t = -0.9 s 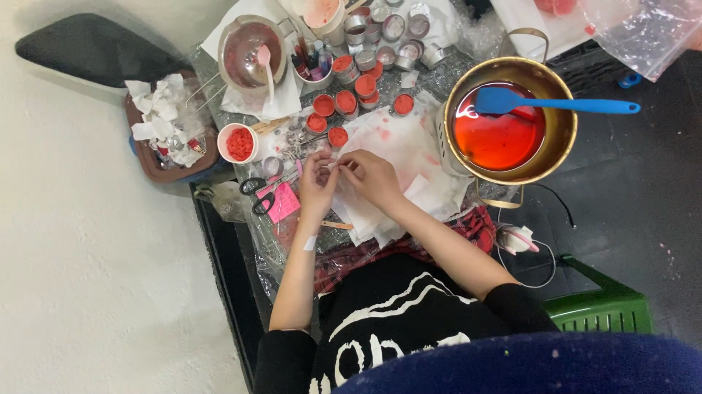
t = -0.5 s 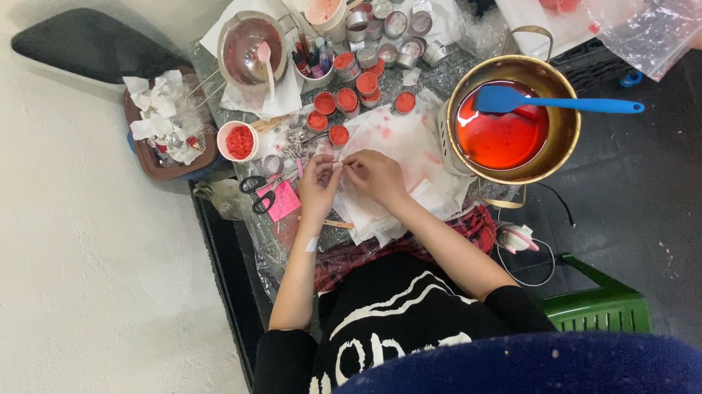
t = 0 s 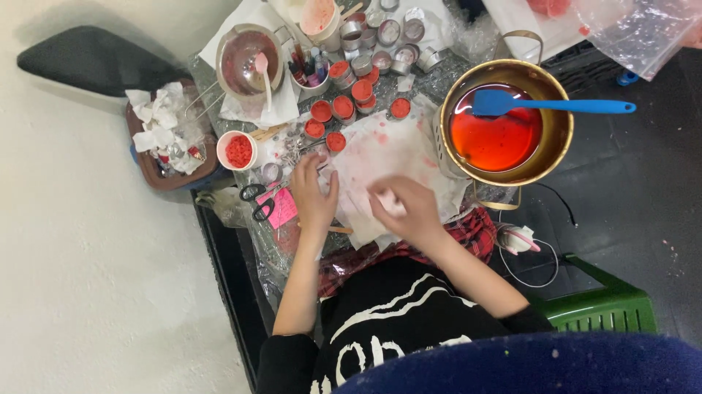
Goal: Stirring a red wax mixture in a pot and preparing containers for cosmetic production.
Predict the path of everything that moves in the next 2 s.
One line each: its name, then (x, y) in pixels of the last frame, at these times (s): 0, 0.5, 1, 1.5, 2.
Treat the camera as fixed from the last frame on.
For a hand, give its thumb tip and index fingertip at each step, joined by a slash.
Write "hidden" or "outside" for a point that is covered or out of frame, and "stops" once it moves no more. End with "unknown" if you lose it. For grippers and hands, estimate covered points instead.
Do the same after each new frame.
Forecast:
blue silicone spatula: (545, 104) (545, 104) (545, 104) (540, 123) (547, 158)
brass pot with two handles: (506, 121) (506, 121) (504, 132) (504, 130) (491, 136)
left hand: (334, 173)/(322, 159) (467, 221)/(461, 216) (471, 204)/(481, 210) (464, 198)/(462, 197) (428, 175)/(423, 169)
right hand: (372, 198)/(372, 190) (516, 175)/(519, 152) (561, 162)/(580, 153) (600, 135)/(598, 133) (595, 173)/(586, 174)

